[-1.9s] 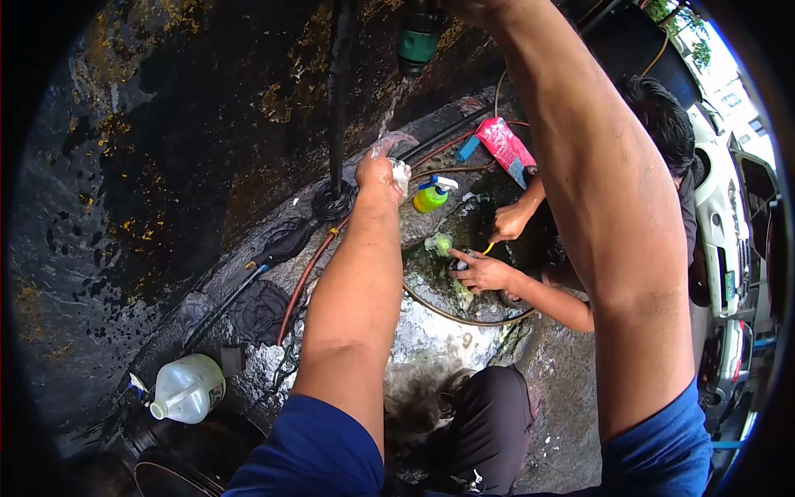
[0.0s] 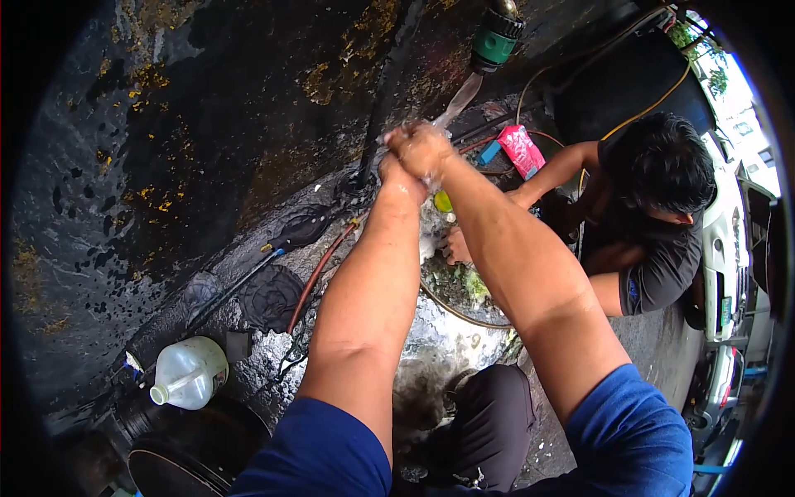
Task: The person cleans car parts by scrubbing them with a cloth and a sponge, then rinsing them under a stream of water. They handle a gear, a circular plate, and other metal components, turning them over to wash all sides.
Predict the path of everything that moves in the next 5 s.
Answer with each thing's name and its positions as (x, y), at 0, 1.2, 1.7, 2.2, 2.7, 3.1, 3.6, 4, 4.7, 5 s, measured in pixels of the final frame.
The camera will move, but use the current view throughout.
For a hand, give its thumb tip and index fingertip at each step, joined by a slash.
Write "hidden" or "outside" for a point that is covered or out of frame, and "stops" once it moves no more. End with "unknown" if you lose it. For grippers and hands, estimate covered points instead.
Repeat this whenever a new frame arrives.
small metal gear: hidden (400, 172) hidden hidden hidden hidden hidden (399, 173) (409, 164) (413, 161)
left hand: (396, 134)/(409, 126) (391, 147)/(404, 153) (415, 167)/(395, 165) (324, 251)/(316, 249) (307, 261)/(303, 260) (305, 263)/(303, 260) (333, 232)/(337, 232) (389, 151)/(400, 155) (407, 150)/(409, 147) (399, 154)/(406, 148)
right hand: (388, 141)/(392, 139) (399, 151)/(395, 162) (413, 159)/(396, 163) (402, 152)/(401, 158) (409, 149)/(401, 161) (401, 160)/(394, 159) (402, 160)/(398, 158) (436, 179)/(432, 186) (441, 404)/(438, 399) (412, 420)/(416, 405)

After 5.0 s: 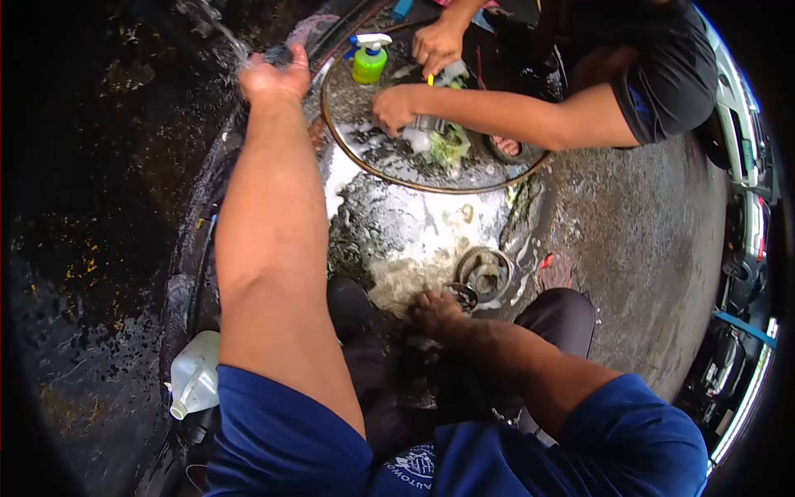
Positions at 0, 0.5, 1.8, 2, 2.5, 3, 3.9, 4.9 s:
small metal gear: (278, 56) (267, 61) (285, 76) (283, 77) (274, 105) (267, 136) hidden (257, 151)
large dark gear with holes: hidden hidden hidden (368, 196) (264, 106) (266, 113) (251, 108) (255, 108)
left hand: (253, 61)/(267, 49) (242, 72)/(249, 65) (268, 70)/(282, 68) (264, 64)/(280, 60) (262, 121)/(275, 119) (255, 118)/(258, 110) (217, 102)/(243, 102) (246, 123)/(252, 125)
right hand: (419, 331)/(421, 312) (426, 317)/(424, 310) (407, 296)/(392, 290) (369, 195)/(368, 184) (254, 79)/(249, 86) (243, 88)/(247, 97) (270, 112)/(262, 93) (269, 86)/(265, 92)

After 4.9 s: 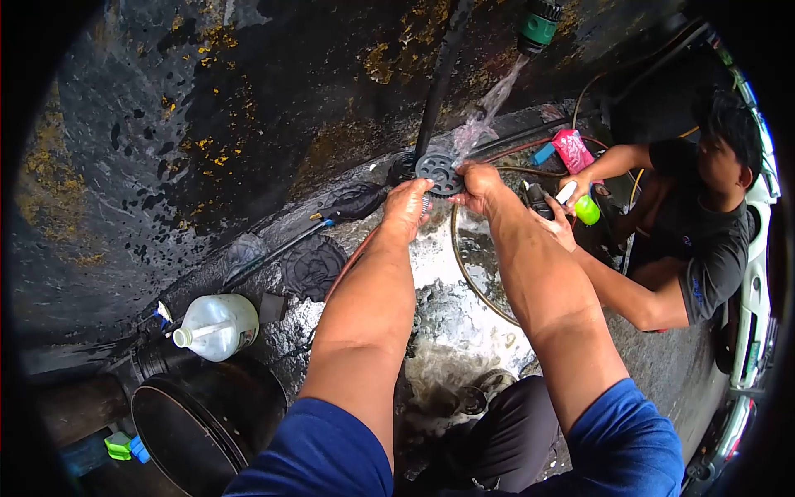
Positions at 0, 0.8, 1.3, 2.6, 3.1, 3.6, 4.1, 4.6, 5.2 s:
large dark gear with holes: (439, 175) (446, 162) (451, 161) (472, 165) (469, 172) (453, 165) (465, 171) (469, 164) (465, 162)
left hand: (432, 182)/(429, 185) (444, 170)/(434, 159) (431, 168)/(435, 176) (460, 171)/(451, 166) (475, 162)/(472, 149) (436, 155)/(439, 167) (462, 169)/(453, 156) (445, 157)/(443, 162) (457, 164)/(454, 158)
right hand: (455, 167)/(448, 168) (454, 128)/(438, 145) (467, 127)/(445, 132) (486, 177)/(489, 146) (471, 140)/(462, 150) (461, 134)/(451, 136) (470, 146)/(463, 137) (470, 156)/(461, 141) (478, 138)/(466, 129)

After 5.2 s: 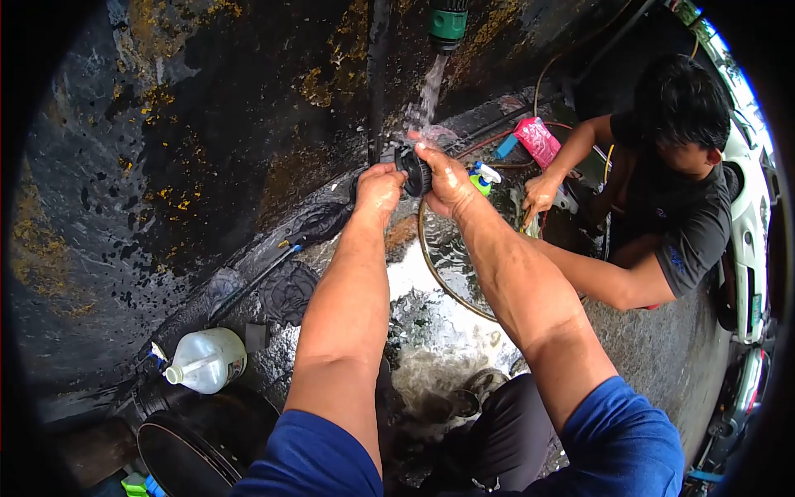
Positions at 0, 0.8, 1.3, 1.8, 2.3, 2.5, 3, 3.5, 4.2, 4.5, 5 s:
small metal gear: hidden (405, 208) (405, 204) (405, 201) (405, 197) (401, 198) (391, 199) (376, 187) (354, 171) (371, 185) (387, 180)
large dark gear with holes: (412, 171) (414, 167) (419, 170) (416, 169) (421, 167) (415, 163) (418, 163) (412, 166) (392, 168) (403, 164) (412, 173)
left hand: (407, 174)/(403, 168) (408, 176)/(416, 192) (407, 164)/(406, 168) (400, 144)/(394, 139) (414, 172)/(419, 179) (406, 162)/(409, 167) (404, 165)/(406, 189) (399, 162)/(399, 164) (349, 142)/(356, 149) (365, 166)/(373, 169) (393, 151)/(422, 147)
right hand: (419, 146)/(409, 139) (416, 168)/(415, 142) (423, 142)/(411, 138) (417, 137)/(399, 145) (426, 139)/(420, 128) (430, 131)/(417, 126) (422, 140)/(408, 135) (418, 142)/(404, 135) (421, 156)/(387, 151) (420, 143)/(399, 148) (405, 158)/(425, 149)

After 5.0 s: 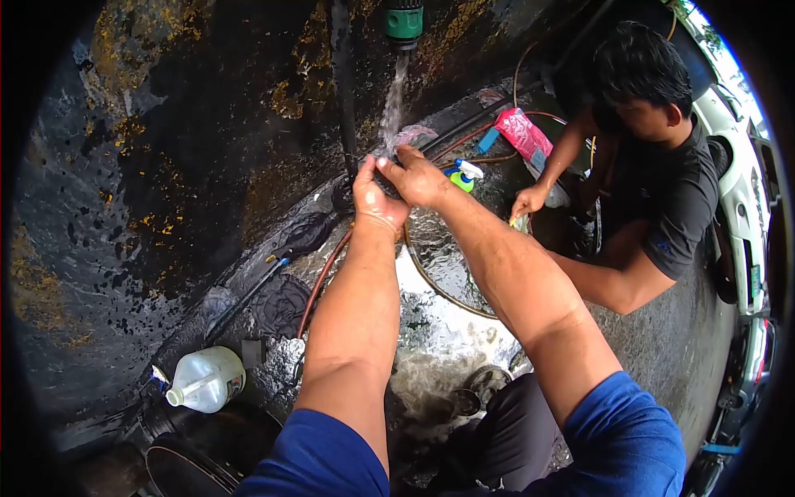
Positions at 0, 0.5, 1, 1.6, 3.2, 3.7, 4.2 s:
small metal gear: (365, 187) (381, 180) (396, 174) (396, 154) hidden hidden hidden
large dark gear with holes: (389, 178) (399, 170) (440, 184) (459, 293) (352, 187) (393, 183) (284, 300)
left hand: (368, 157)/(398, 151) (371, 154)/(397, 148) (382, 156)/(392, 159) (381, 144)/(392, 145) (328, 182)/(338, 181) (381, 177)/(364, 172) (277, 287)/(278, 281)
right hand: (380, 163)/(401, 152) (410, 150)/(398, 160) (454, 172)/(452, 172) (462, 281)/(461, 281) (374, 192)/(370, 176) (406, 200)/(392, 176) (383, 140)/(380, 147)

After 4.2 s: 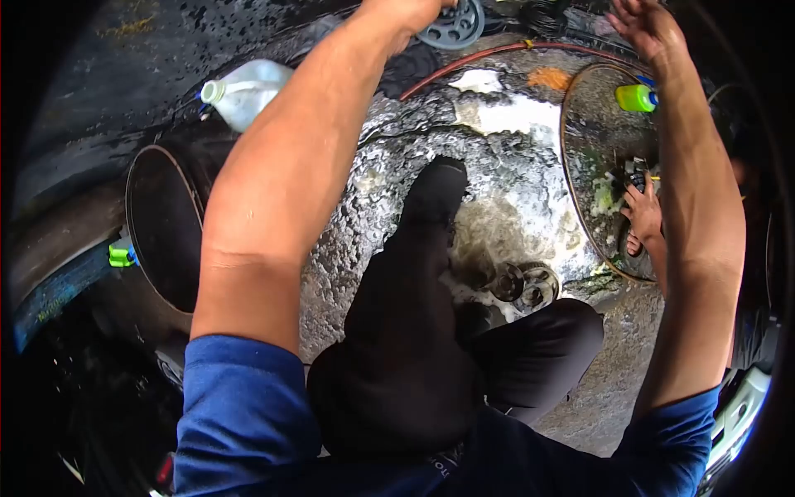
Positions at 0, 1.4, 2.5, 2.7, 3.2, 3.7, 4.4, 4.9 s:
small metal gear: hidden hidden (586, 49) (602, 14) (602, 30) (607, 29) (614, 30) (574, 27)

